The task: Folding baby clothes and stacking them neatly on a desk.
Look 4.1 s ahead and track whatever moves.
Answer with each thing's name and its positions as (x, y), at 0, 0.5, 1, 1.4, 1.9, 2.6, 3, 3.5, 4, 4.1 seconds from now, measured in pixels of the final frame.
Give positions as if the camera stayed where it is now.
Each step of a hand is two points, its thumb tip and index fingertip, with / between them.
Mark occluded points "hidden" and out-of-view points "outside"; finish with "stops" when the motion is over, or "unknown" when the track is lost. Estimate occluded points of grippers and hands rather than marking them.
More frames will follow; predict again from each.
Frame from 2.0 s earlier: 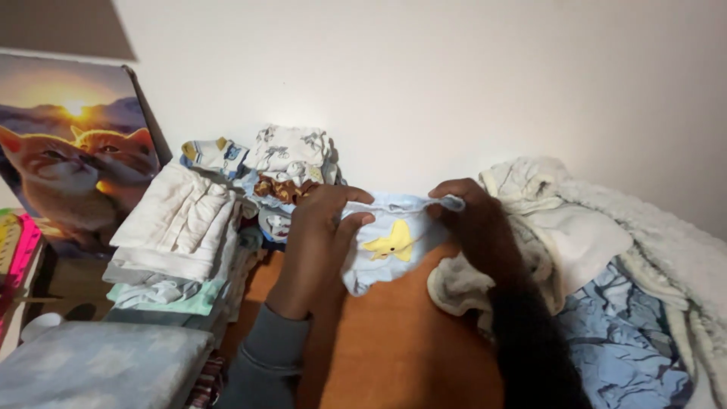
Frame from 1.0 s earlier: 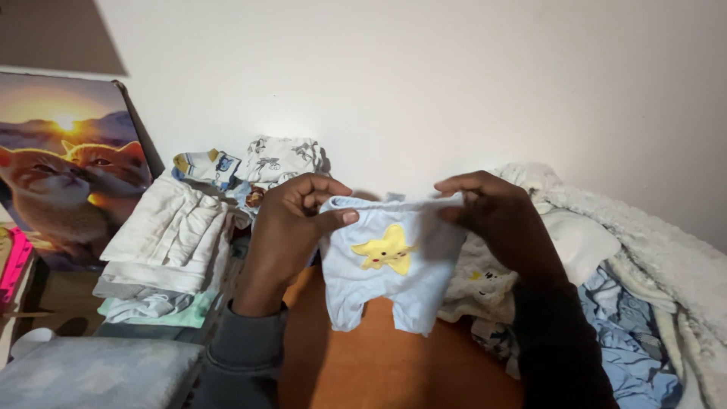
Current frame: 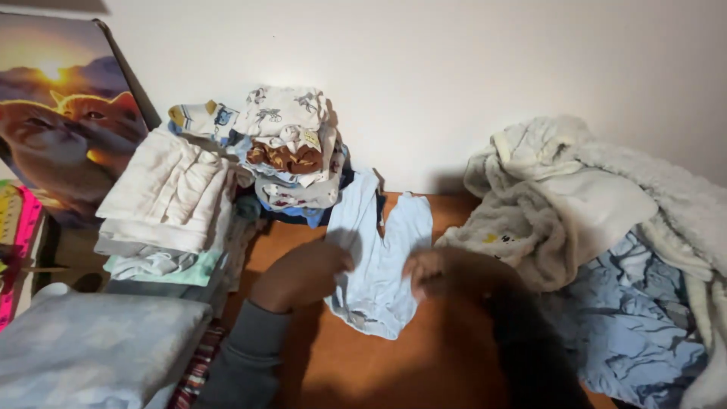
light blue baby pants with yellow star: (377, 270) (363, 271) (360, 297) (353, 312) (372, 326) (370, 324) (372, 322) stops
left hand: (333, 281)/(347, 277) (413, 289)/(392, 246) (412, 346)/(392, 280) (406, 379)/(400, 314) (360, 250)/(356, 237) (363, 255)/(361, 246) (355, 248)/(357, 234) (353, 242)/(358, 231) (356, 248)/(360, 233) (359, 247)/(363, 234)
right hand: (419, 298)/(407, 281) (402, 250)/(404, 247) (415, 232)/(426, 217) (379, 237)/(380, 219) (373, 238)/(372, 235) (373, 245)/(373, 243) (369, 253)/(373, 239) (371, 246)/(373, 211) (368, 248)/(370, 219) (368, 248)/(369, 229)

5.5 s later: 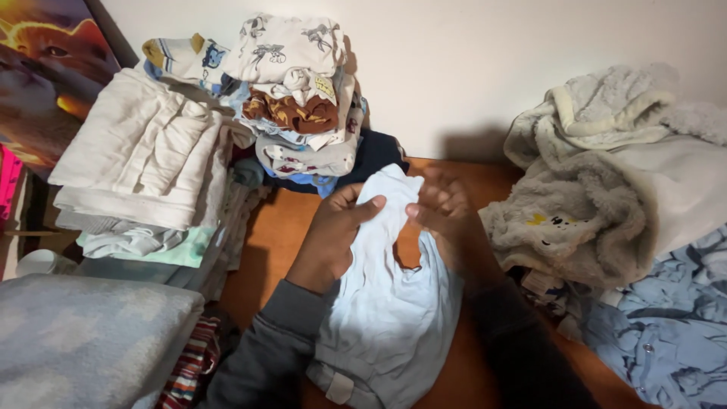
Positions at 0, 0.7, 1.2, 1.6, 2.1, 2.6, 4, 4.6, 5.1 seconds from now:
light blue baby pants with yellow star: (389, 295) (387, 296) (389, 302) (390, 301) (390, 302) (389, 285) (417, 278) (405, 283) (383, 286)
left hand: (382, 200)/(385, 194) (371, 201)/(371, 191) (397, 237)/(406, 184) (393, 250)/(418, 184) (391, 260)/(395, 185) (355, 244)/(348, 220) (416, 285)/(413, 274) (405, 261)/(388, 246) (402, 256)/(392, 231)
right hand: (414, 209)/(425, 175) (408, 224)/(396, 210) (407, 213)/(415, 195) (409, 229)/(400, 205) (411, 228)/(414, 210) (438, 213)/(440, 188) (452, 194)/(455, 179) (439, 211)/(446, 196) (437, 220)/(445, 216)

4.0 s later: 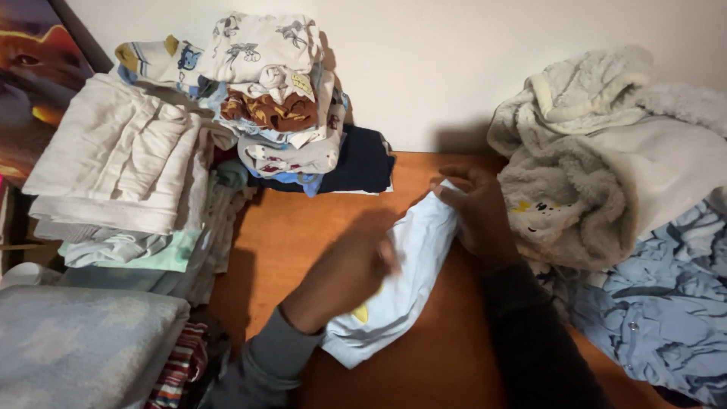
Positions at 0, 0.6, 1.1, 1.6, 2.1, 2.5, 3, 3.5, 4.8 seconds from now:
light blue baby pants with yellow star: (404, 273) (393, 278) (371, 283) (381, 258) (382, 246) (390, 243) (384, 247) (384, 241) (387, 228)
left hand: (403, 280)/(399, 268) (391, 257)/(373, 242) (387, 252)/(377, 227) (367, 206)/(381, 199) (365, 199)/(376, 191) (373, 209)/(349, 157) (373, 213)/(353, 181) (361, 196)/(348, 186) (368, 207)/(356, 183)
right hand: (436, 187)/(439, 172) (425, 204)/(431, 190) (423, 213)/(432, 210) (443, 190)/(432, 214) (410, 213)/(410, 175) (422, 215)/(421, 183) (411, 211)/(410, 188) (424, 211)/(411, 172) (442, 219)/(429, 180)

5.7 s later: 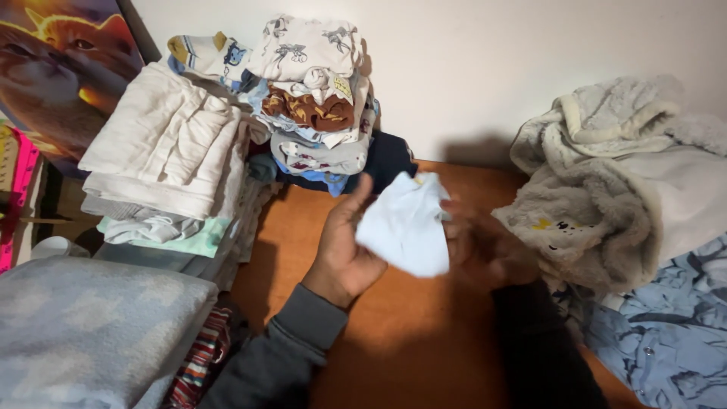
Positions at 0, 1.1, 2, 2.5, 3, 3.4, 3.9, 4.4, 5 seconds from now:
light blue baby pants with yellow star: (406, 225) (400, 228) (411, 235) (407, 238) (401, 240) (401, 243) (401, 248) (397, 243) (401, 230)
left hand: (360, 177)/(412, 186) (384, 204)/(397, 195) (396, 195)/(417, 202) (384, 206)/(400, 206) (385, 210)/(387, 175) (391, 226)/(380, 193) (387, 228)/(388, 221) (371, 211)/(366, 207) (394, 219)/(390, 198)
right hand: (500, 271)/(443, 207) (433, 262)/(417, 203) (433, 240)/(439, 223) (424, 243)/(421, 202) (410, 247)/(415, 230) (413, 254)/(407, 236) (411, 258)/(404, 238) (408, 261)/(405, 243) (419, 232)/(427, 194)

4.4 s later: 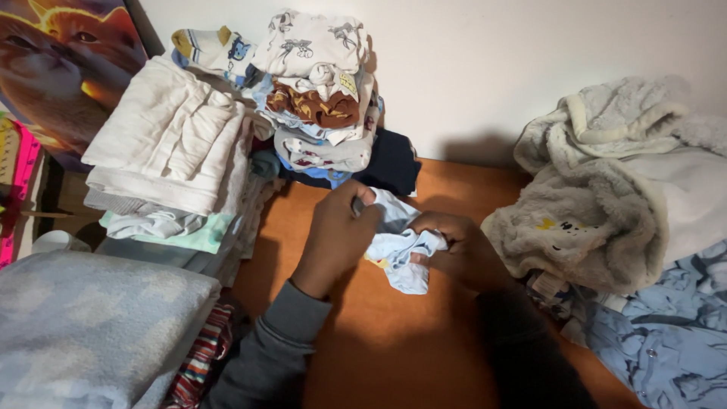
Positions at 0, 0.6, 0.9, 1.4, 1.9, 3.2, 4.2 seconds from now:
light blue baby pants with yellow star: (402, 241) (406, 228) (405, 223) (412, 229) (397, 217) (416, 216) (422, 258)
left hand: (376, 209)/(371, 204) (400, 217)/(396, 195) (377, 196)/(375, 178) (423, 223)/(416, 194) (386, 198)/(383, 167) (391, 211)/(400, 200) (430, 241)/(437, 225)
right hand: (412, 260)/(410, 242) (424, 230)/(433, 192) (427, 232)/(429, 204) (423, 230)/(437, 199) (422, 254)/(409, 210) (452, 218)/(441, 195) (446, 243)/(441, 194)

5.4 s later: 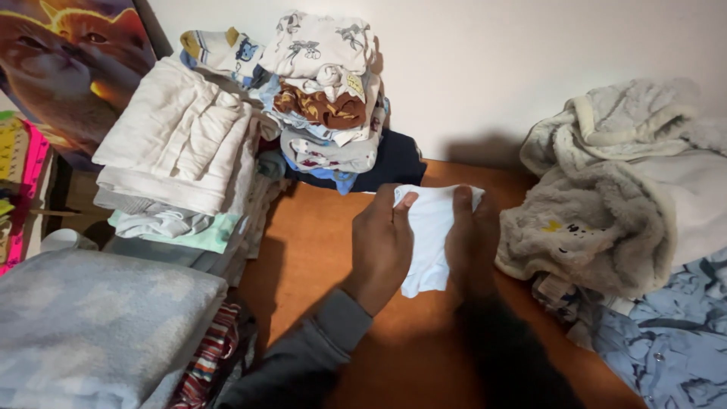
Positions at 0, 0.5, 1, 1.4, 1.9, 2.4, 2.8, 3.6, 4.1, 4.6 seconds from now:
light blue baby pants with yellow star: (429, 233) (398, 223) (413, 224) (365, 224) (290, 219) (293, 206) (296, 203) (309, 217) stops
left hand: (406, 194)/(404, 192) (363, 175)/(375, 180) (390, 212)/(390, 177) (348, 231)/(349, 208) (317, 232)/(302, 204) (310, 251)/(287, 214) (316, 250)/(294, 215) (228, 310)/(198, 242) outside/(31, 318) (65, 391)/(57, 315)
right hand: (464, 189)/(457, 195) (411, 220)/(404, 204) (428, 213)/(446, 185) (369, 235)/(367, 207) (318, 228)/(308, 206) (304, 239)/(291, 214) (304, 231)/(288, 208) (241, 242)/(223, 234) (110, 371)/(97, 315) outside/(99, 323)

